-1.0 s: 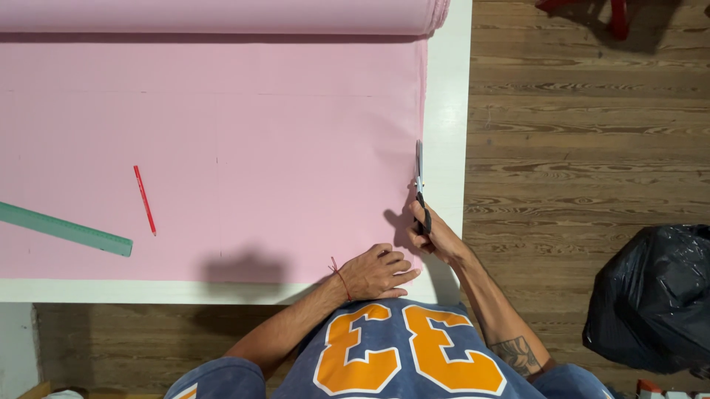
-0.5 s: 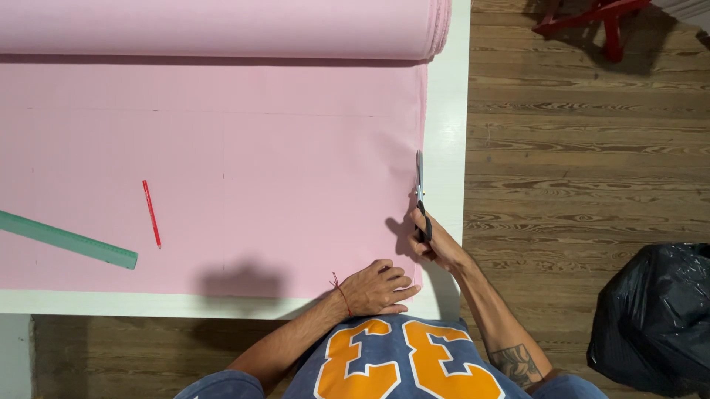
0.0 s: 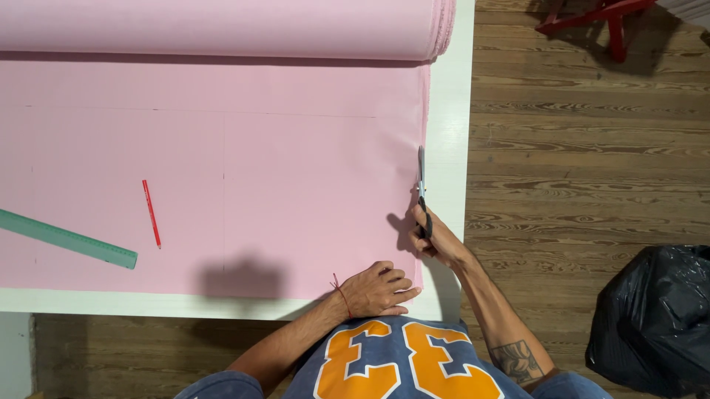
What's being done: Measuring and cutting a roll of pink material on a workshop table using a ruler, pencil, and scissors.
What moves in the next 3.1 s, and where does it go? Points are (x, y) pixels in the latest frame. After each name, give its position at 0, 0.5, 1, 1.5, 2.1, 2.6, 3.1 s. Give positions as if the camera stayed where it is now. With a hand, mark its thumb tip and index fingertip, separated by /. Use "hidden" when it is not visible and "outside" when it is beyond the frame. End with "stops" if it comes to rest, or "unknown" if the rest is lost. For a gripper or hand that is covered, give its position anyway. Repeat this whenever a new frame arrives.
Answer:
black-handled scissors: (422, 195) (422, 188) (422, 181) (422, 176) (424, 171) stops
right hand: (418, 202)/(408, 211) (418, 197)/(410, 205) (419, 189)/(409, 200) (420, 183)/(408, 195) (420, 178)/(411, 191) (420, 173)/(412, 186) (428, 172)/(413, 196)

